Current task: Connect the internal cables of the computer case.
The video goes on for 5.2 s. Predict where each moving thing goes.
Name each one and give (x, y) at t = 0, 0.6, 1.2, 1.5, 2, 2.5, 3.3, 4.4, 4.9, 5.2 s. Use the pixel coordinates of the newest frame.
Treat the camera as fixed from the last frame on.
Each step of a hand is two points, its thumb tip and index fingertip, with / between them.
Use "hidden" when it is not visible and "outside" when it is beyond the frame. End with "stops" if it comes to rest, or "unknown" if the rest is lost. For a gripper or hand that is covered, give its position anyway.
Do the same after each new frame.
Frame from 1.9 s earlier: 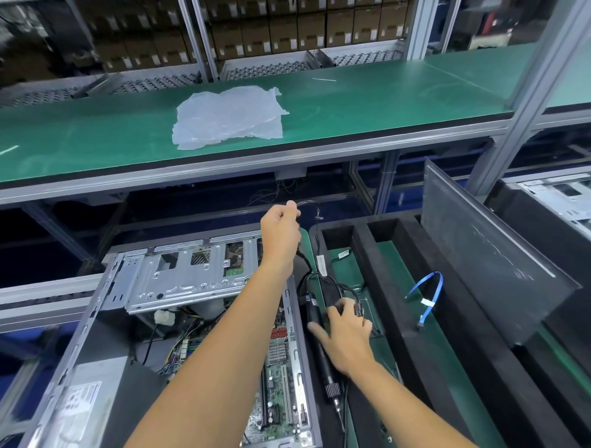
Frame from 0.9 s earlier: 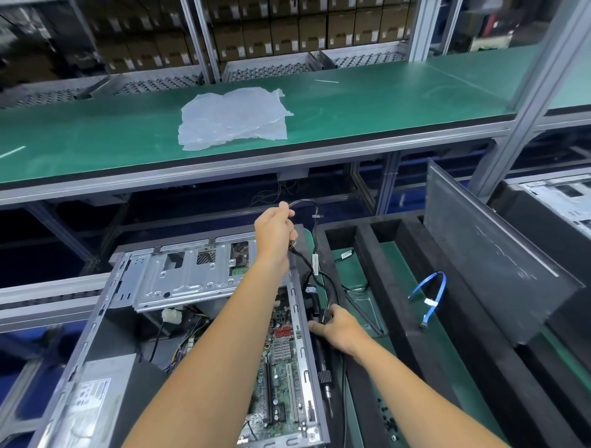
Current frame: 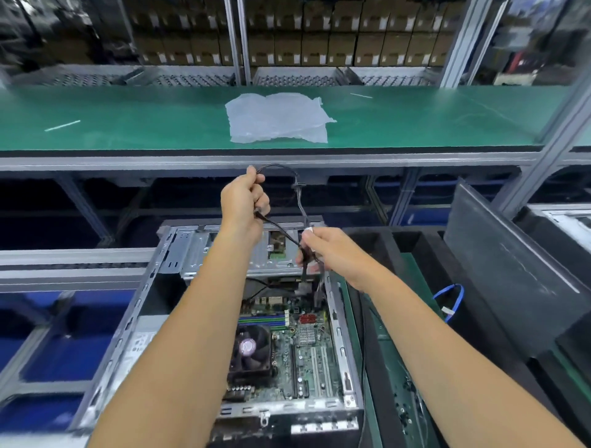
black cable with white label: (297, 205) (285, 232) (279, 261) (268, 269) (289, 256) (297, 307) (273, 275) (266, 309) (260, 294) (272, 264)
left hand: (253, 169)/(264, 179) (248, 231)/(259, 250) (275, 308)/(281, 302) (251, 256)/(257, 252) (288, 248)/(309, 273) (273, 323)/(276, 319) (269, 262)/(275, 258) (248, 216)/(255, 229) (241, 226)/(252, 234) (264, 238)/(277, 239)
right hand: (303, 231)/(300, 248) (290, 257)/(299, 249) (301, 250)/(295, 253) (277, 249)/(271, 240) (291, 233)/(274, 236) (298, 263)/(282, 245) (267, 275)/(270, 275) (274, 328)/(294, 331) (263, 309)/(255, 302) (290, 227)/(273, 245)

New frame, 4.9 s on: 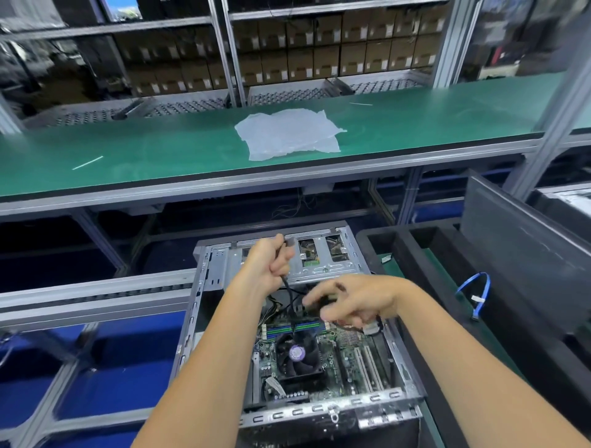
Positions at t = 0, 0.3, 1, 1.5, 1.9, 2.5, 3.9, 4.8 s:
black cable with white label: (309, 297) (317, 268) (329, 313) (336, 328) (351, 315) (348, 318) (348, 318) (353, 322)
left hand: (280, 237)/(292, 242) (305, 245)/(318, 244) (331, 289)/(334, 289) (346, 304)/(356, 296) (355, 294)/(357, 290) (353, 295)/(348, 290) (351, 292)/(356, 295) (351, 287)/(359, 293)
right hand: (317, 310)/(306, 305) (331, 231)/(316, 250) (334, 303)/(331, 306) (347, 300)/(347, 280) (374, 264)/(359, 267) (366, 267)/(356, 262) (369, 261)/(358, 261) (368, 260)/(358, 263)

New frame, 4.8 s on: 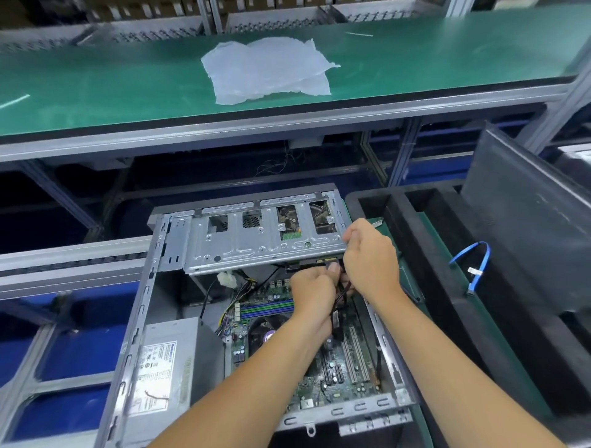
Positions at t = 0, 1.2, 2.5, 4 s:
black cable with white label: (338, 309) (343, 311) (322, 309) (319, 315)
left hand: (337, 266)/(347, 278) (334, 264)/(343, 271) (268, 285)/(264, 284) (269, 283)/(267, 281)
right hand: (359, 236)/(347, 238) (358, 239)/(347, 238) (316, 227)/(316, 235) (318, 229)/(315, 235)

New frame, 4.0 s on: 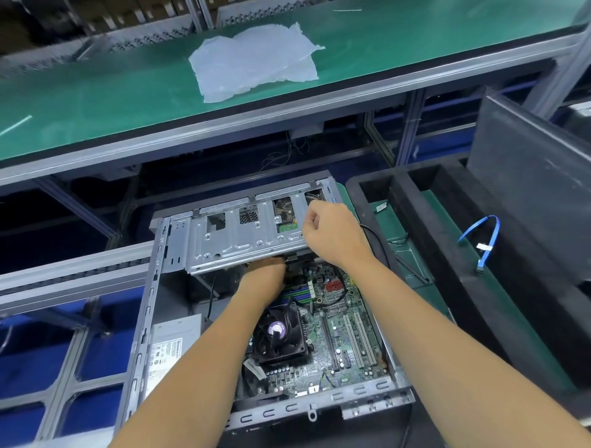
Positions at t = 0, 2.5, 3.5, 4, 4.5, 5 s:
left hand: (272, 275)/(270, 274) (264, 270)/(259, 269) (276, 271)/(275, 268) (274, 272)/(273, 267) (277, 273)/(274, 267) (233, 287)/(233, 284)

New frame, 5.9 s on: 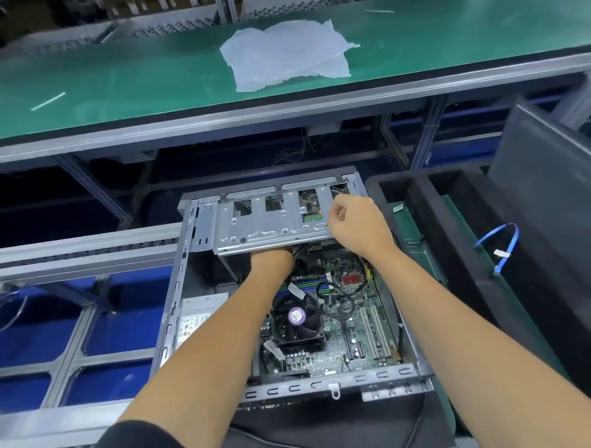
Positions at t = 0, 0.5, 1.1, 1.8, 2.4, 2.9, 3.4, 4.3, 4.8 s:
left hand: (281, 255)/(281, 248) (275, 257)/(276, 247) (329, 261)/(333, 252) (332, 249)/(328, 259) (308, 253)/(298, 249) (298, 250)/(293, 253) (290, 259)/(279, 252) (288, 251)/(286, 249) (305, 254)/(300, 262)

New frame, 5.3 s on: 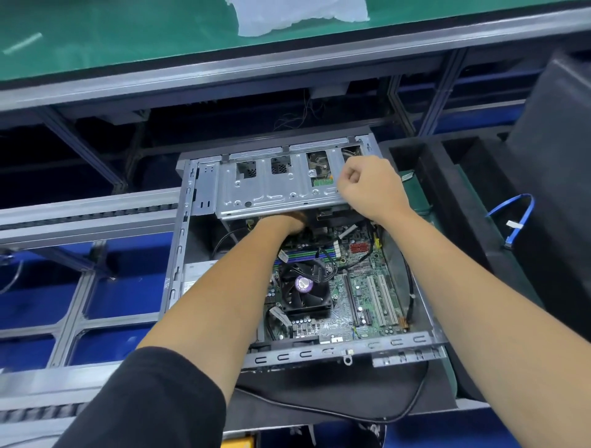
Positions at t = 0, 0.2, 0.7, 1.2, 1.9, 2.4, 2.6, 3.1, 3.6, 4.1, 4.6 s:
black cable with white label: (340, 268) (338, 268) (338, 267) (341, 267) (340, 269) (342, 272) (342, 272) (340, 269) (341, 268) (365, 251) (348, 278)
left hand: (299, 217)/(290, 215) (295, 222)/(288, 224) (281, 229)/(280, 224) (339, 232)/(309, 245) (308, 242)/(316, 231) (280, 278)/(290, 269) (295, 297)/(288, 274) (289, 230)/(286, 234) (287, 224)/(281, 234) (365, 263)/(357, 270) (338, 268)/(325, 275)

